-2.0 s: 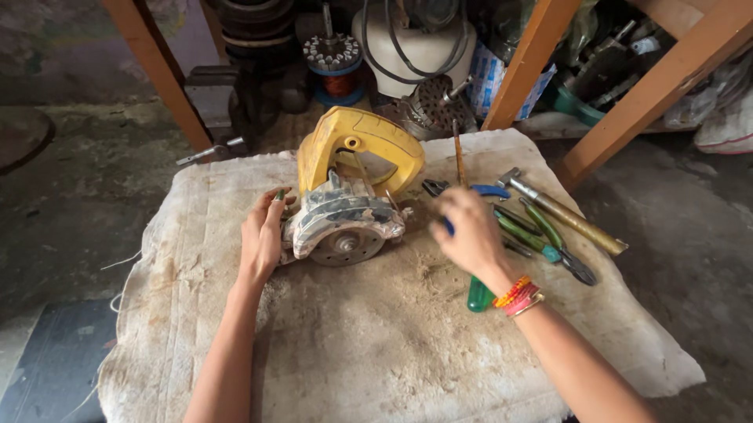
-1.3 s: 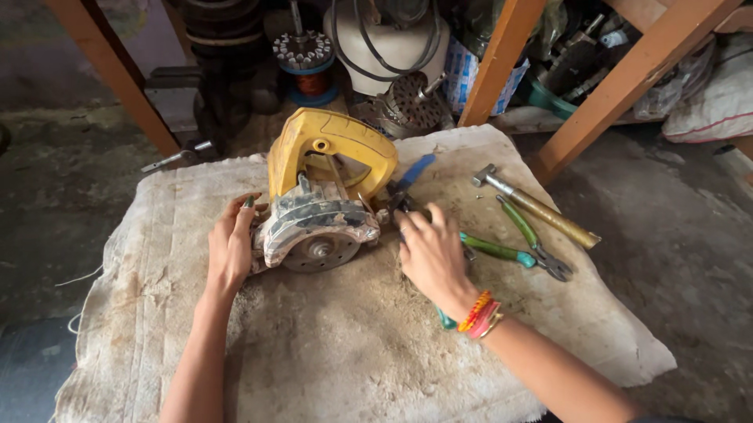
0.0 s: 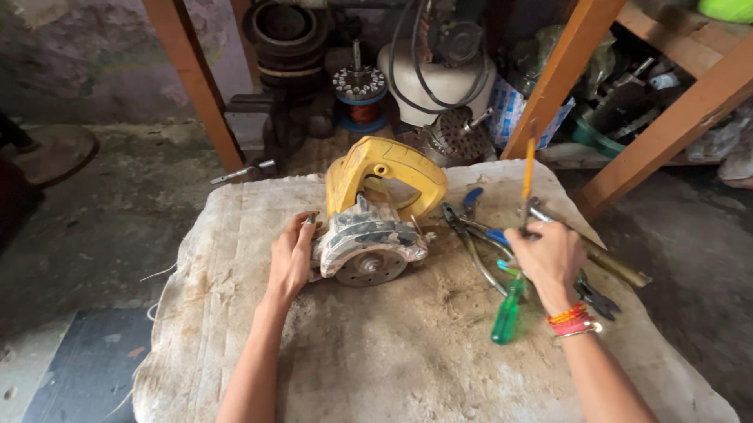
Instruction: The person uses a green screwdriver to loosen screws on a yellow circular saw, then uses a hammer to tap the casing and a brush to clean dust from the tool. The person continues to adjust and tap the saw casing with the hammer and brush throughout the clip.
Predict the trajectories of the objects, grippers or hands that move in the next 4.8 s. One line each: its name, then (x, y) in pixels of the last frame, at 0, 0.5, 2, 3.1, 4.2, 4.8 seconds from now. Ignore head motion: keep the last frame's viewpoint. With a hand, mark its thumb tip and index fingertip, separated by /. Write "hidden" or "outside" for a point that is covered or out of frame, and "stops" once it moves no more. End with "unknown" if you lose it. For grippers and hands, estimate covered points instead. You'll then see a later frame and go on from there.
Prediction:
green-handled screwdriver: (514, 294) (514, 294) (530, 296) (436, 159) (447, 158) (455, 153)
thin orange paintbrush: (528, 174) (513, 201) (534, 204) stops
right hand: (508, 229)/(517, 236) (510, 232)/(529, 205) (550, 291)/(512, 284) (431, 191)/(419, 153) (428, 181)/(436, 170) (432, 163)/(437, 132)

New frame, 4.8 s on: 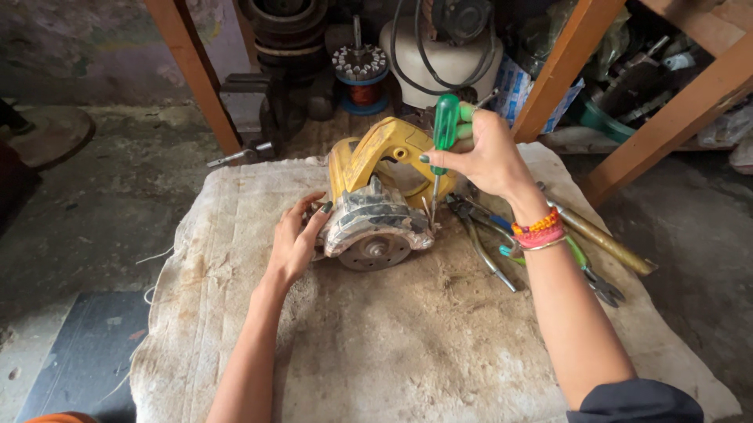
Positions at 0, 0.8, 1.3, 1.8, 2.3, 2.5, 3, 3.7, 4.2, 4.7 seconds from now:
green-handled screwdriver: (440, 160) (448, 162) (439, 160) (443, 165) (442, 163) (442, 164) (443, 161) (417, 167) (413, 166) (442, 169)
left hand: (323, 212)/(319, 194) (321, 213)/(318, 195) (320, 214)/(318, 195) (320, 212)/(318, 194) (319, 213)/(317, 194) (320, 212)/(317, 193) (319, 213)/(317, 194) (321, 213)/(317, 194) (317, 212)/(308, 188) (306, 206)/(315, 198)
right hand: (428, 157)/(433, 126) (451, 141)/(447, 90) (441, 153)/(423, 92) (440, 150)/(438, 97) (440, 147)/(433, 94) (439, 143)/(436, 92) (439, 139)/(433, 92) (400, 150)/(389, 93) (399, 143)/(391, 79) (437, 144)/(435, 105)

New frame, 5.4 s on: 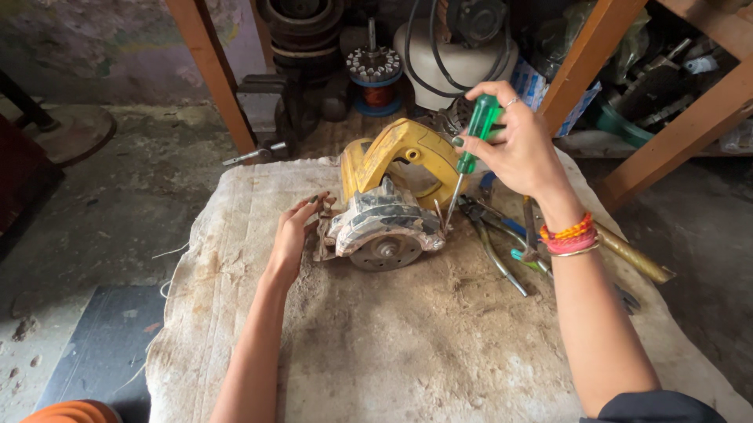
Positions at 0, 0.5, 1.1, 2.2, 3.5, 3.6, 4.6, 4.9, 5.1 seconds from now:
green-handled screwdriver: (466, 162) (450, 172) (469, 164) (460, 163) hidden hidden (543, 230) stops
blue-handled pliers: (494, 211) (494, 211) (494, 211) (494, 211) (495, 207) (495, 206) (480, 232) stops
left hand: (310, 203)/(327, 196) (328, 212)/(324, 193) (326, 220)/(325, 195) stops
right hand: (462, 139)/(468, 97) (447, 156)/(439, 118) (474, 140)/(468, 101) (462, 141)/(464, 110) (511, 202)/(508, 185) (507, 206)/(505, 196) (499, 226)/(499, 212) (486, 223)/(497, 212) (465, 237)/(489, 208)

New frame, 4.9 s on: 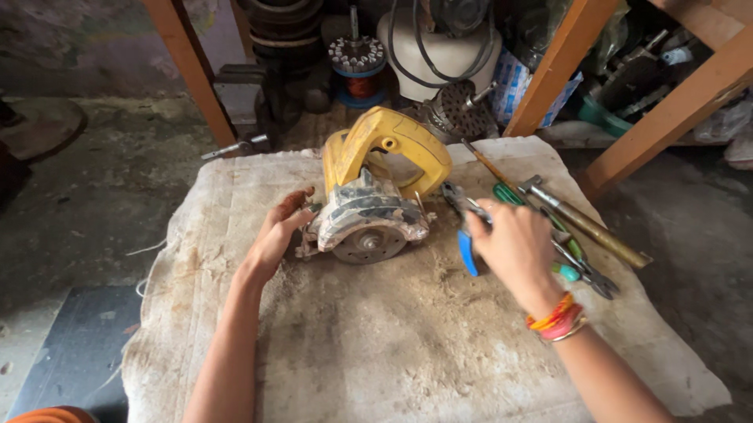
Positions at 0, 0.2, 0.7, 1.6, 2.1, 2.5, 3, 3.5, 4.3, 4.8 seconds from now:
hammer with brass-colored handle: (585, 223) (585, 223) (585, 223) (585, 223) (585, 223) (585, 223) (585, 223) (572, 215) (509, 214) (498, 209)
blue-handled pliers: (467, 223) (464, 223) (443, 224) stops
right hand: (473, 214)/(484, 202) (452, 228)/(476, 198) (447, 240)/(479, 190) (427, 216)/(416, 209) (428, 221)/(430, 212) (430, 220)/(432, 213) (464, 208)/(456, 193) (556, 221)/(565, 201) (491, 216)/(488, 187) (498, 210)/(494, 186)

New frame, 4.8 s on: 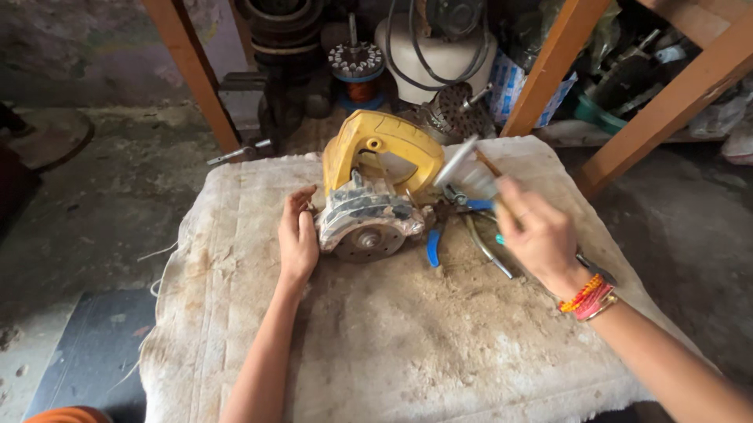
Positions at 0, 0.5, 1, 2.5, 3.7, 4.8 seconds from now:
hammer with brass-colored handle: (500, 202) (508, 195) (495, 201) (483, 207) (456, 215) (432, 209)
right hand: (501, 208)/(496, 184) (493, 206)/(499, 179) (483, 207)/(495, 180) (479, 216)/(483, 189) (459, 215)/(467, 185) (439, 212)/(424, 181)

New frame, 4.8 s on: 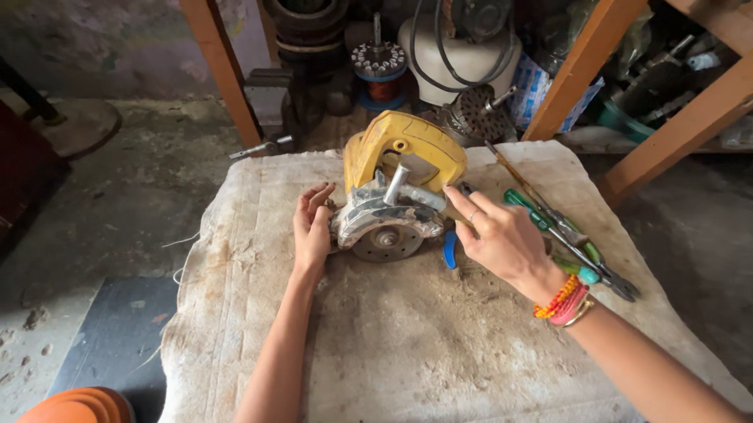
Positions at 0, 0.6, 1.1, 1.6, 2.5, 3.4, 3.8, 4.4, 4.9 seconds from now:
yellow circular saw: (393, 187) (393, 187) (393, 187) (393, 187) (394, 193) (379, 200) (380, 199) (374, 200) (379, 207)
hammer with brass-colored handle: (459, 211) (471, 205) (535, 200) (566, 236) (566, 236) (566, 236) (566, 236) hidden hidden
left hand: (323, 208)/(322, 185) (323, 208)/(324, 186) (310, 208)/(316, 186) (288, 201)/(307, 185) (300, 199)/(330, 199) (371, 286)/(313, 216) (371, 285)/(326, 224) (369, 288)/(319, 221) (368, 185)/(339, 145)
right hand: (463, 215)/(450, 183) (466, 216)/(458, 179) (524, 201)/(531, 176) (428, 125)/(426, 102) (443, 103)/(437, 124) (381, 113)/(389, 137) (384, 111)/(388, 133) (454, 127)/(440, 115) (518, 198)/(514, 182)

